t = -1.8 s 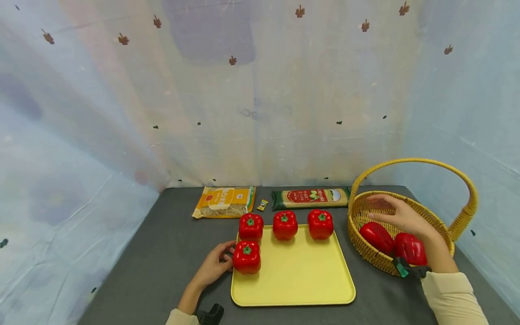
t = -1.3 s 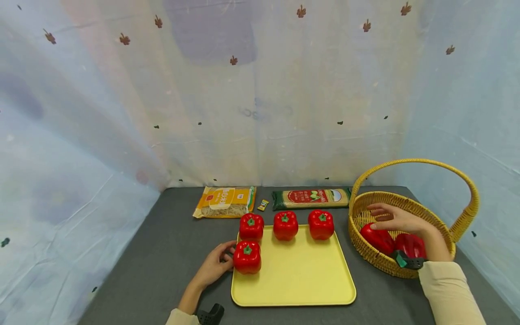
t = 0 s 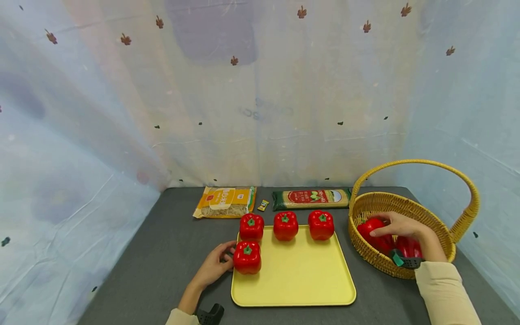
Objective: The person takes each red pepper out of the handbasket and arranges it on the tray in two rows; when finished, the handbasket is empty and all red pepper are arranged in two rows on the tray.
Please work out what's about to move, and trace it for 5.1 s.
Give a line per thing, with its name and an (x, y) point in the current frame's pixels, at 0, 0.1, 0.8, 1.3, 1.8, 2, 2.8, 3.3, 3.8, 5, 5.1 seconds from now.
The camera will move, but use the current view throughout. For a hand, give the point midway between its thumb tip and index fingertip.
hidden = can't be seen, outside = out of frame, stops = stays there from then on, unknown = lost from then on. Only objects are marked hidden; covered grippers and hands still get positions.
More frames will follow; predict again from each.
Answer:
red bell pepper: (375, 234) (375, 232) (378, 218) (347, 227) (316, 235) (303, 242) (286, 253) stops
right hand: (368, 227) (369, 223) (373, 214) (341, 223) (310, 233) (297, 241) (280, 254) (282, 254) (282, 254) (361, 221) (367, 221)

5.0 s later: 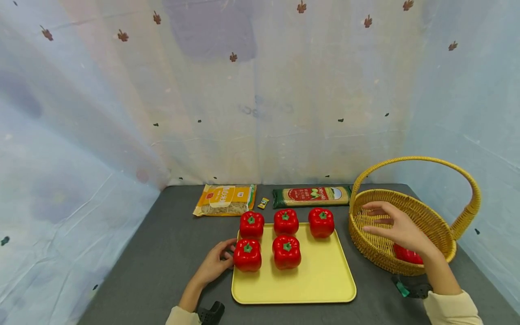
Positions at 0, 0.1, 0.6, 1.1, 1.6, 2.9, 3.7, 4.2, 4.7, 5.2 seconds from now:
red bell pepper: (410, 250) (410, 250) (410, 250) (410, 250) (413, 248) (395, 241) (375, 221) (349, 232) (334, 246) (330, 251)
right hand: (362, 219) (367, 219) (383, 217) (389, 224) (392, 235) (393, 231) (373, 219) (345, 230) (328, 246) (325, 251)

